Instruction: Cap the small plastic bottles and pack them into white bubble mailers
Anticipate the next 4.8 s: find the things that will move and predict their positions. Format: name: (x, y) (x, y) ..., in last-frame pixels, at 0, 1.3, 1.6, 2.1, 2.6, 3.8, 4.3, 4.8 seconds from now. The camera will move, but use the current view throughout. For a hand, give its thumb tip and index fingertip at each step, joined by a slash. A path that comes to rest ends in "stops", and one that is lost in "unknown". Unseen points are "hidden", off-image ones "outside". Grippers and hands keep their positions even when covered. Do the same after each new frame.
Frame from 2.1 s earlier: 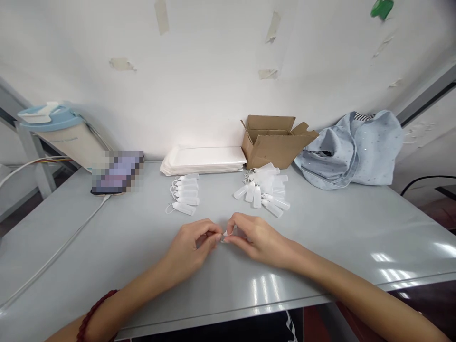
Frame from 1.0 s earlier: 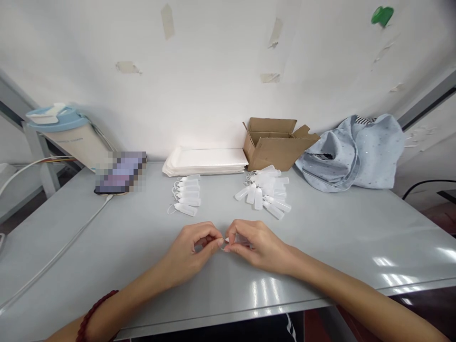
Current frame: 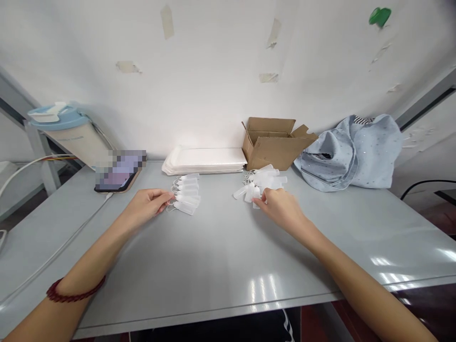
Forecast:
small translucent plastic bottle: (249, 193) (230, 219) (231, 220) (230, 224) (230, 224) (233, 226) stops
left hand: (175, 193)/(171, 205) (202, 205)/(207, 213) (202, 207)/(205, 220) (210, 220)/(211, 232) (208, 220)/(210, 233) (210, 222)/(212, 234) (213, 230)/(215, 242) (214, 231)/(214, 245)
right hand: (256, 198)/(264, 206) (236, 227)/(238, 224) (236, 227)/(238, 223) (234, 233)/(235, 227) (235, 232)/(236, 226) (238, 234)/(238, 230) (236, 230)/(233, 228) (233, 233)/(230, 230)

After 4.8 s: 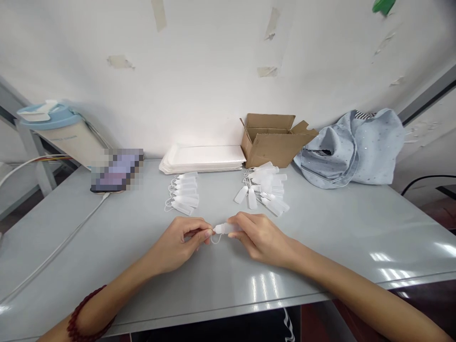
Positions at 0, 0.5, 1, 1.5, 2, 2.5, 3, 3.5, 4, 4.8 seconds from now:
small translucent plastic bottle: (229, 228) (225, 224) (224, 229) (179, 221) (177, 212) stops
small translucent plastic bottle: (241, 195) (241, 195) (241, 195) (240, 196) (238, 196) (232, 204) (225, 213) (224, 214) (221, 217) (220, 219)
left hand: (213, 231)/(213, 245) (206, 219)/(203, 234) (210, 228)/(204, 242) (169, 220)/(159, 231) (169, 203)/(154, 218) (201, 214)/(201, 218) (207, 217)/(207, 230) (208, 222)/(208, 232) (208, 216)/(201, 232) (206, 217)/(199, 233)
right hand: (232, 232)/(229, 229) (229, 230)/(226, 223) (226, 235)/(226, 230) (234, 210)/(235, 197) (235, 212)/(237, 212) (240, 209)/(231, 204) (239, 220)/(221, 212) (240, 221)/(221, 213) (239, 224)/(217, 217) (240, 225)/(216, 216)

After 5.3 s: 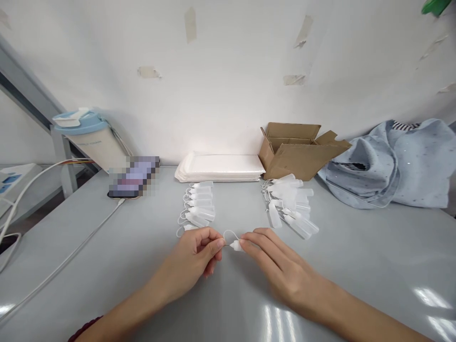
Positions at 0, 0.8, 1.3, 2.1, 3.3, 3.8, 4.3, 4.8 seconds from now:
small translucent plastic bottle: (240, 246) (243, 245) (244, 239) (245, 239) (243, 253) (201, 229) (202, 225) (202, 225)
small translucent plastic bottle: (274, 216) (274, 216) (274, 216) (274, 216) (274, 216) (275, 211) (275, 212) (252, 235)
left hand: (228, 238)/(221, 255) (229, 237)/(227, 257) (228, 235)/(227, 253) (227, 235)/(228, 257) (228, 249)/(224, 272) (187, 221)/(176, 238) (179, 201)/(171, 220) (204, 220)/(207, 220)
right hand: (263, 254)/(239, 246) (267, 257)/(245, 244) (261, 250)/(245, 238) (267, 246)/(243, 242) (251, 260)/(246, 252) (267, 219)/(276, 225) (272, 217)/(280, 221) (253, 242)/(255, 235)

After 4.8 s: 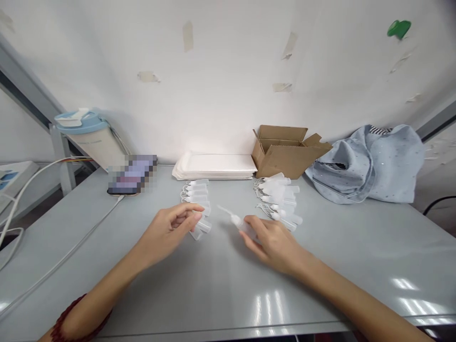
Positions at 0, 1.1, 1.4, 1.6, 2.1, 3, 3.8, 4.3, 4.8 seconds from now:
small translucent plastic bottle: (244, 226) (238, 233) (237, 233) (237, 232) (237, 232) (246, 230) (241, 235) stops
left hand: (201, 213)/(203, 214) (216, 233)/(214, 246) (216, 232)/(213, 247) (216, 232)/(212, 250) (215, 234)/(213, 251) (229, 227)/(224, 249) (224, 236)/(220, 258) (225, 227)/(228, 250) (225, 226)/(227, 249)
right hand: (244, 232)/(247, 227) (241, 239)/(240, 236) (241, 240)/(241, 236) (242, 240)/(241, 236) (241, 240)/(241, 237) (253, 242)/(246, 235) unknown

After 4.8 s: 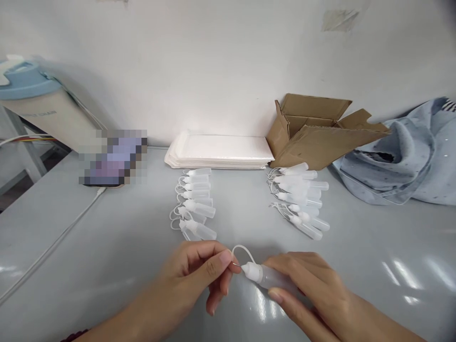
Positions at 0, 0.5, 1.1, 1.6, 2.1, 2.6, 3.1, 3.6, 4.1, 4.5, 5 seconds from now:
small translucent plastic bottle: (265, 276) (265, 275) (266, 275) (257, 273) (258, 277) (261, 269) (260, 268) (202, 191) (200, 195) stops
small translucent plastic bottle: (306, 228) (306, 228) (306, 228) (306, 228) (306, 228) (306, 228) (306, 228) (306, 228) (306, 228) (307, 226) (295, 236)
left hand: (235, 250)/(237, 281) (238, 251)/(240, 282) (236, 250)/(238, 283) (236, 258)/(230, 290) (238, 263)/(230, 298) (234, 259)/(231, 284) (231, 260)/(235, 280) (182, 186)/(184, 195) (180, 190)/(179, 202) (180, 189)/(173, 199) (200, 206)/(192, 214)
right hand: (278, 290)/(268, 286) (278, 290)/(268, 285) (277, 286)/(263, 279) (267, 285)/(259, 280) (262, 288)/(250, 276) (268, 280)/(254, 272) (264, 276)/(252, 275) (290, 222)/(285, 218) (294, 216)/(296, 217) (300, 225)/(303, 218) (297, 237)/(291, 233)

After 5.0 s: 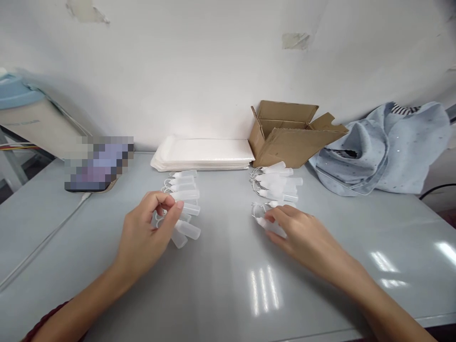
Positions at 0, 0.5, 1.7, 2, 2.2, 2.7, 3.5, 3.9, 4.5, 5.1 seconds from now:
small translucent plastic bottle: (273, 227) (250, 244) (242, 258) (244, 257) (241, 261) (243, 258) (243, 259) stops
left hand: (182, 203)/(175, 211) (206, 242)/(219, 230) (220, 243)/(225, 261) (219, 244)/(226, 266) (218, 242)/(226, 258) (218, 244)/(220, 268) (219, 245)/(210, 275) (219, 249)/(213, 275) (221, 254)/(213, 282) (221, 250)/(217, 275)
right hand: (274, 228)/(269, 225) (252, 236)/(243, 240) (243, 244)/(233, 255) (243, 241)/(232, 253) (241, 245)/(230, 253) (244, 244)/(233, 255) (244, 245)/(234, 256) (240, 248)/(232, 259) (238, 249)/(229, 253) (242, 247)/(231, 248)

